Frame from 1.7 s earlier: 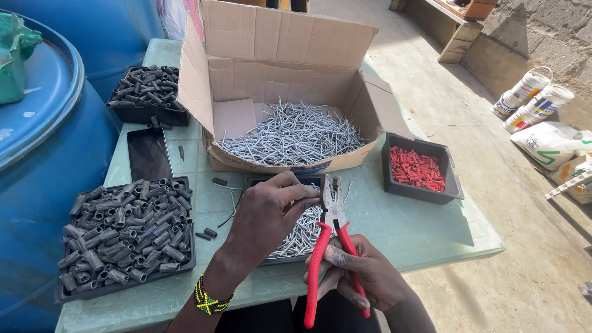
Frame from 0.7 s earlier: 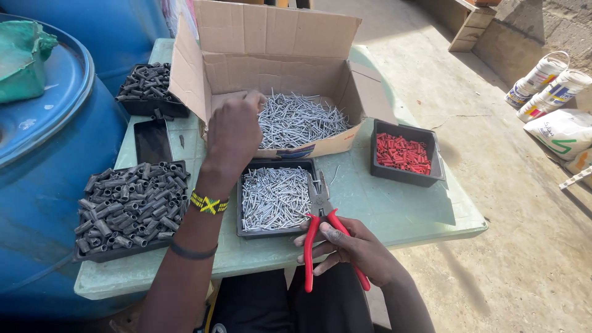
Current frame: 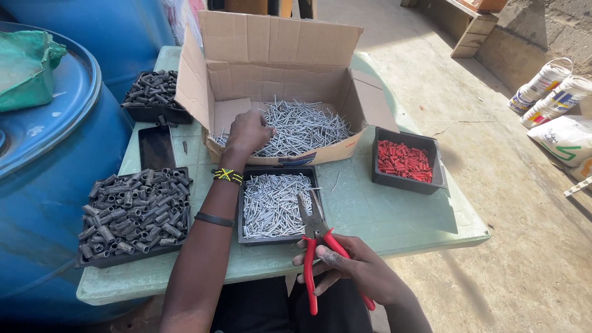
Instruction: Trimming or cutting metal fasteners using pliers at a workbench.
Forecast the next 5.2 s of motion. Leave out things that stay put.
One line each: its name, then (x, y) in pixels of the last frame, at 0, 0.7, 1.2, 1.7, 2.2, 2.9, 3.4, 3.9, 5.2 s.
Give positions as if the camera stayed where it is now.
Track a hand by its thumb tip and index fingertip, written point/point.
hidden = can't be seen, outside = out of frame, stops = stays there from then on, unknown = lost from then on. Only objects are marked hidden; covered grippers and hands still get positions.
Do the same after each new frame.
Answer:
red-handled pliers: (319, 240) (316, 239) (305, 246) (305, 247) (304, 248) (303, 249) (299, 250) (301, 245) (302, 240)
left hand: (277, 131)/(266, 128) (238, 129)/(242, 101) (257, 152)/(264, 123) (255, 111)/(255, 103) (244, 99)/(245, 96) (247, 111)/(252, 93) (272, 133)/(268, 111) (245, 121)/(254, 103) (234, 99)/(245, 102)
right hand: (316, 248)/(300, 251) (314, 249)/(297, 249) (301, 256)/(284, 258) (301, 255)/(284, 263) (300, 257)/(284, 265) (299, 258)/(283, 268) (295, 260)/(281, 267) (298, 253)/(283, 259) (299, 247)/(284, 257)

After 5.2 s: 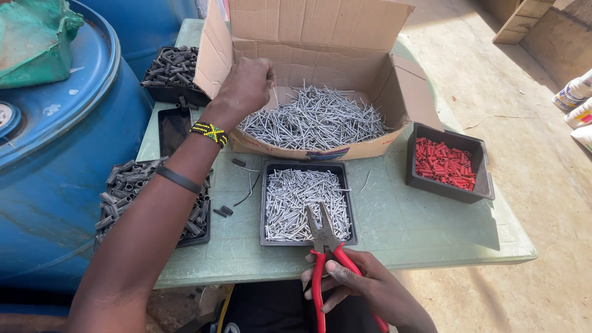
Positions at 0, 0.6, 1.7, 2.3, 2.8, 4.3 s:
red-handled pliers: (328, 253) (330, 219) (350, 212) (347, 202) (339, 200) (342, 203)
thin gray metal wire pieces: (276, 95) (310, 163) hidden (334, 179) (333, 180) hidden
left hand: (259, 83)/(271, 88) (303, 158)/(301, 158) (336, 187)/(321, 184) (312, 189)/(316, 192) (314, 193)/(316, 189) (331, 212)/(318, 188)
right hand: (326, 262)/(307, 269) (333, 227)/(307, 217) (341, 215)/(335, 244) (326, 217)/(336, 241) (318, 212)/(331, 241) (333, 210)/(321, 221)

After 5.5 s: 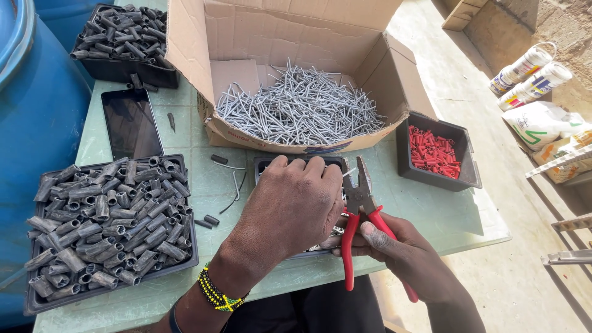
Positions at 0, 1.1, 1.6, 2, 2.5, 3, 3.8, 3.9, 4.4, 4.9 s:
red-handled pliers: (363, 214) (352, 214) (353, 214) (364, 208) (362, 208) (357, 208) (356, 215) (355, 213) (359, 219) (369, 225)
left hand: (342, 198)/(323, 191) (342, 197)/(319, 192) (333, 207)/(325, 196) (331, 193)/(333, 197) (326, 187)/(329, 197) (340, 198)/(329, 193) (331, 195)/(332, 199) (329, 197)/(329, 199) (352, 186)/(330, 191) (299, 166)/(329, 131)
right hand: (362, 227)/(331, 221) (345, 231)/(321, 218) (342, 222)/(342, 249) (338, 220)/(350, 241) (342, 211)/(357, 247) (338, 211)/(351, 240) (342, 220)/(318, 229) (347, 221)/(325, 233) (360, 228)/(323, 223) (369, 230)/(334, 214)

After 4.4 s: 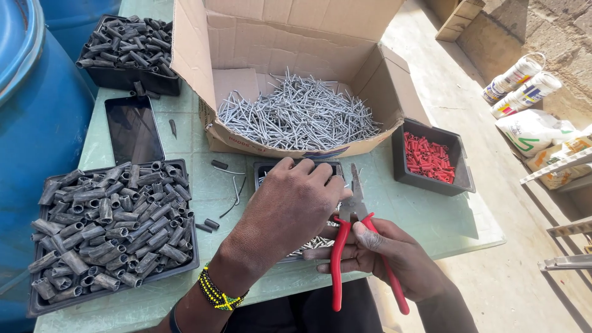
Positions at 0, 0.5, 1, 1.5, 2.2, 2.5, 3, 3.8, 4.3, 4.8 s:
red-handled pliers: (356, 222) (367, 228) (367, 225) (373, 234) (374, 233) (376, 236) (373, 240) (362, 227) (343, 204) (350, 201)
long gray metal wire: hidden hidden hidden hidden (330, 81) (335, 108) (346, 172) (340, 204) (321, 180) (327, 174)
left hand: (349, 190)/(328, 195) (297, 171)/(327, 136) (295, 137)/(303, 141) (327, 127)/(323, 119) (323, 96)/(312, 97) (343, 131)/(330, 140) (328, 187)/(327, 190) (317, 236)/(322, 228) (303, 193)/(307, 176) (300, 199)/(309, 195)
right hand: (357, 230)/(322, 227) (367, 232)/(332, 218) (367, 232)/(334, 217) (376, 240)/(337, 221) (374, 240)/(338, 223) (375, 246)/(339, 223) (369, 248)/(336, 233) (353, 239)/(331, 236) (321, 206)/(319, 224) (349, 216)/(335, 227)

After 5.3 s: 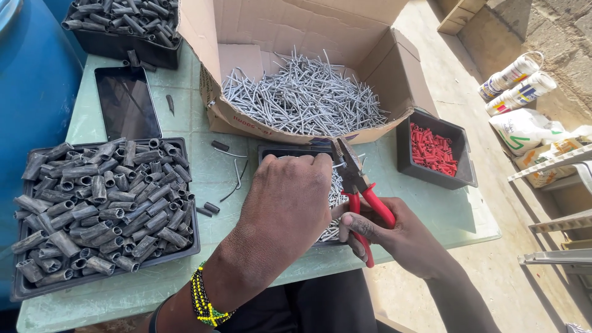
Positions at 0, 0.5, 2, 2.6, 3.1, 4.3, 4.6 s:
red-handled pliers: (360, 191) (370, 196) (366, 207) (360, 207) (443, 200) (357, 210) (363, 210)
long gray metal wire: (339, 166) (354, 169) (347, 174) (345, 171) (339, 166) hidden hidden
left hand: (346, 202)/(320, 184) (315, 197)/(329, 195) (315, 198)/(328, 190) (310, 189)/(324, 186) (327, 168)/(318, 177) (346, 182)/(324, 178) (351, 187)/(329, 183)
right hand: (343, 218)/(341, 237) (352, 208)/(362, 236) (372, 216)/(333, 226) (365, 216)/(324, 218) (442, 212)/(403, 196) (356, 226)/(324, 221) (359, 223)/(338, 245)

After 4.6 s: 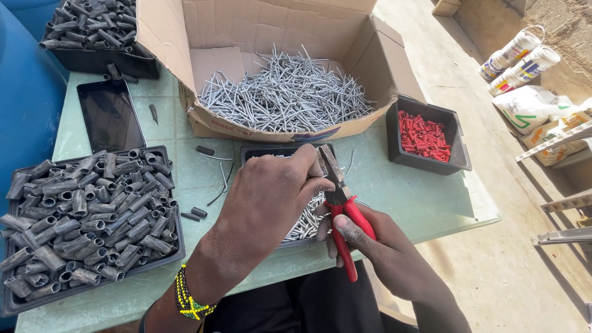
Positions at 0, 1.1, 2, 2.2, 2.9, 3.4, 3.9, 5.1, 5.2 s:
red-handled pliers: (341, 203) (344, 205) (442, 209) (447, 217) (410, 222) (343, 207) (343, 206) (341, 196) (343, 197)
short gray metal wire: (362, 203) (362, 203) (362, 203) (358, 194) (340, 154) (311, 161) hidden hidden hidden
left hand: (331, 181)/(308, 178) (324, 173)/(311, 194) (364, 196)/(360, 194) (372, 196)/(380, 198) (337, 156)/(335, 157) (314, 167)/(294, 155) (289, 159)/(302, 172) (304, 164)/(320, 172) (307, 165)/(315, 175)
right hand: (336, 216)/(321, 240) (331, 211)/(319, 231) (453, 209)/(393, 212) (461, 220)/(399, 216) (416, 225)/(364, 225) (341, 215)/(314, 209) (337, 214)/(313, 221) (334, 202)/(320, 215) (334, 202)/(318, 209)

